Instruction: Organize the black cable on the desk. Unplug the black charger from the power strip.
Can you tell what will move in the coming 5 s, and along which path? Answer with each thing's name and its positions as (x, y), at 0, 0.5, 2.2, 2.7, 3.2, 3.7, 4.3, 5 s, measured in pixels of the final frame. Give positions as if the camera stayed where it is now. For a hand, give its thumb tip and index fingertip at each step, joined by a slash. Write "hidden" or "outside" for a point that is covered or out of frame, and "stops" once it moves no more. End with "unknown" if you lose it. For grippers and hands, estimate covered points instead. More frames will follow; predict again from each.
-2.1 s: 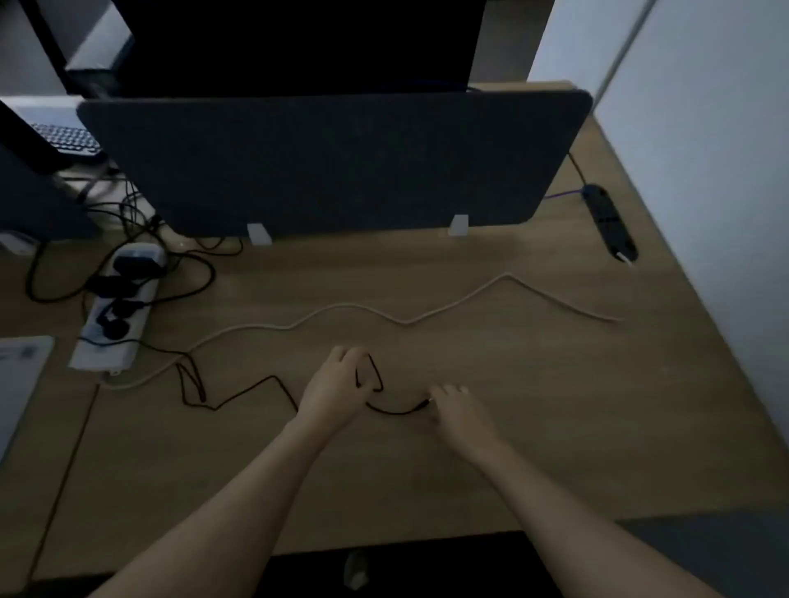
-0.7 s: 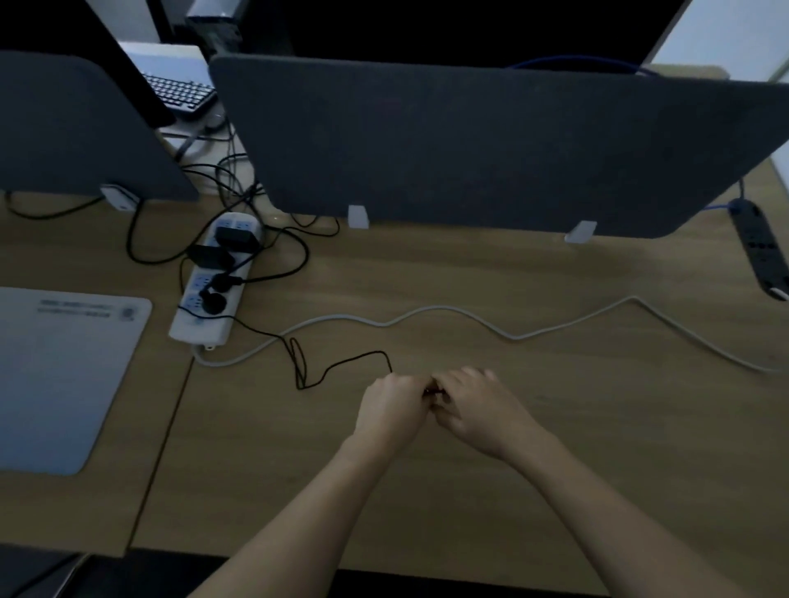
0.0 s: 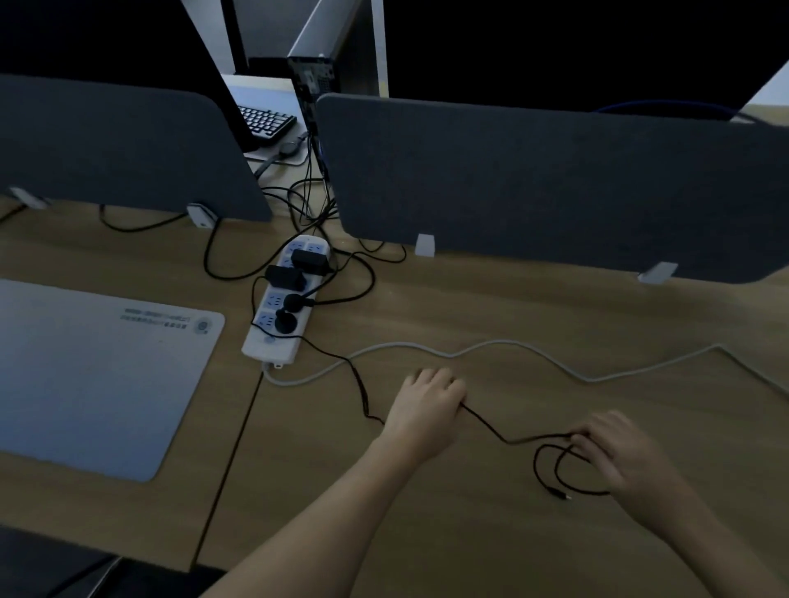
left hand: (461, 405)/(454, 400) (444, 383)/(430, 386) unknown
right hand: (575, 429)/(571, 443) (581, 416)/(584, 416) unknown

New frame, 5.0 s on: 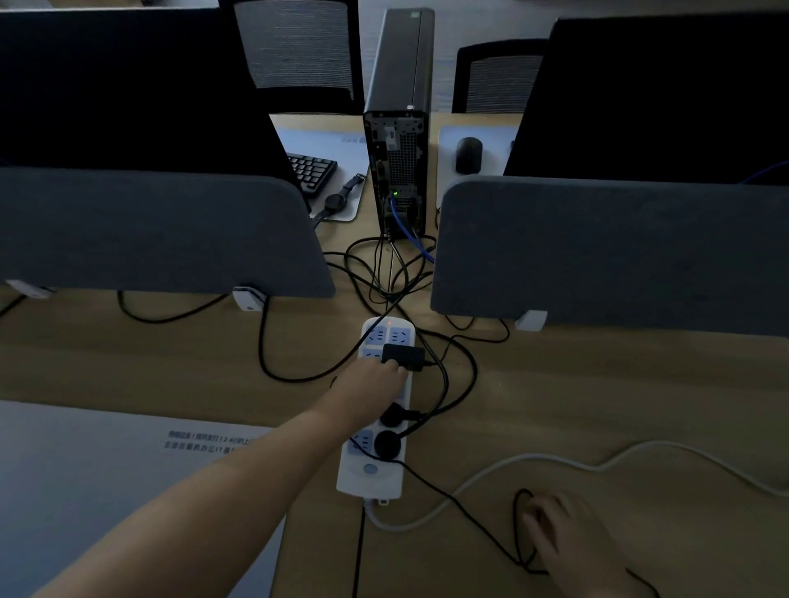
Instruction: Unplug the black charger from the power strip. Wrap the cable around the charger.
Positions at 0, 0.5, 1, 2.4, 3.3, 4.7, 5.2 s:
black charger with cable: (387, 385) (382, 373) (447, 373) hidden hidden hidden hidden
left hand: (378, 380)/(390, 374) (391, 386)/(398, 365) (528, 401)/(500, 357) unknown
right hand: (527, 523)/(533, 526) (528, 537)/(529, 525) (517, 560)/(486, 458) unknown

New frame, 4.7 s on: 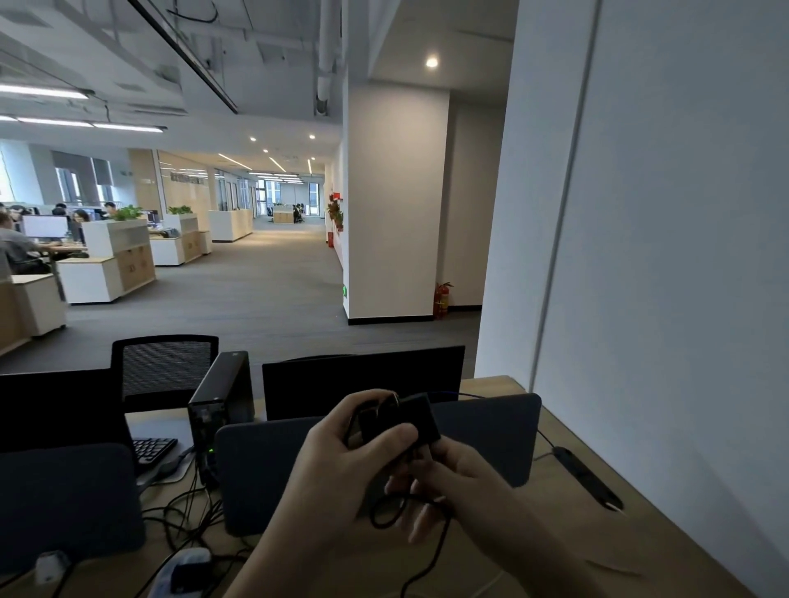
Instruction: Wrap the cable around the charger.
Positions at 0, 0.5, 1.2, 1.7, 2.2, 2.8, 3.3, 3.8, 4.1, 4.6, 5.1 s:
black charger with cable: (402, 423) (363, 399) (461, 490) (375, 392) (428, 480) (373, 414) (430, 462) (383, 382) (368, 379) (416, 410) (393, 379)
left hand: (412, 437)/(401, 400) (369, 394)/(353, 373) (462, 528)/(461, 401) (385, 400)/(371, 370) (425, 493)/(426, 401) (366, 418)/(365, 385) (407, 464)/(423, 396) (363, 379)/(367, 343) (371, 388)/(375, 345) (405, 412)/(407, 348) (374, 377)/(374, 335)
right hand: (404, 460)/(388, 464) (389, 504)/(395, 515) (457, 351)/(455, 361) (394, 455)/(377, 452) (417, 423)/(431, 407) (384, 494)/(376, 501) (421, 409)/(429, 401) (381, 451)/(369, 449) (386, 456)/(387, 460) (426, 370)/(417, 364) (406, 438)/(385, 390)

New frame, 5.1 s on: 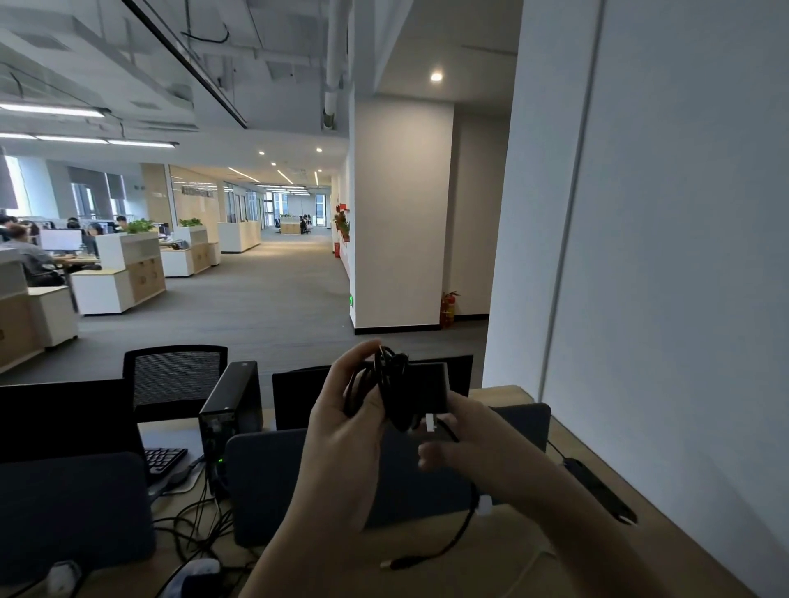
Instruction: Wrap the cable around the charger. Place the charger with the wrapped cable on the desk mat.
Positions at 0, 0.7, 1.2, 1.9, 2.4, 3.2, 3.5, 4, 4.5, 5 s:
black charger with cable: (404, 387) (447, 428) (400, 392) (369, 414) outside outside outside outside outside outside
left hand: (386, 385)/(386, 344) (442, 420)/(429, 356) (382, 385)/(379, 350) (364, 437)/(357, 408) outside/(63, 577) outside outside outside outside outside
right hand: (417, 446)/(396, 399) (440, 352)/(447, 354) (417, 426)/(392, 417) (382, 420)/(402, 373) (126, 580)/(117, 550) outside outside outside outside outside

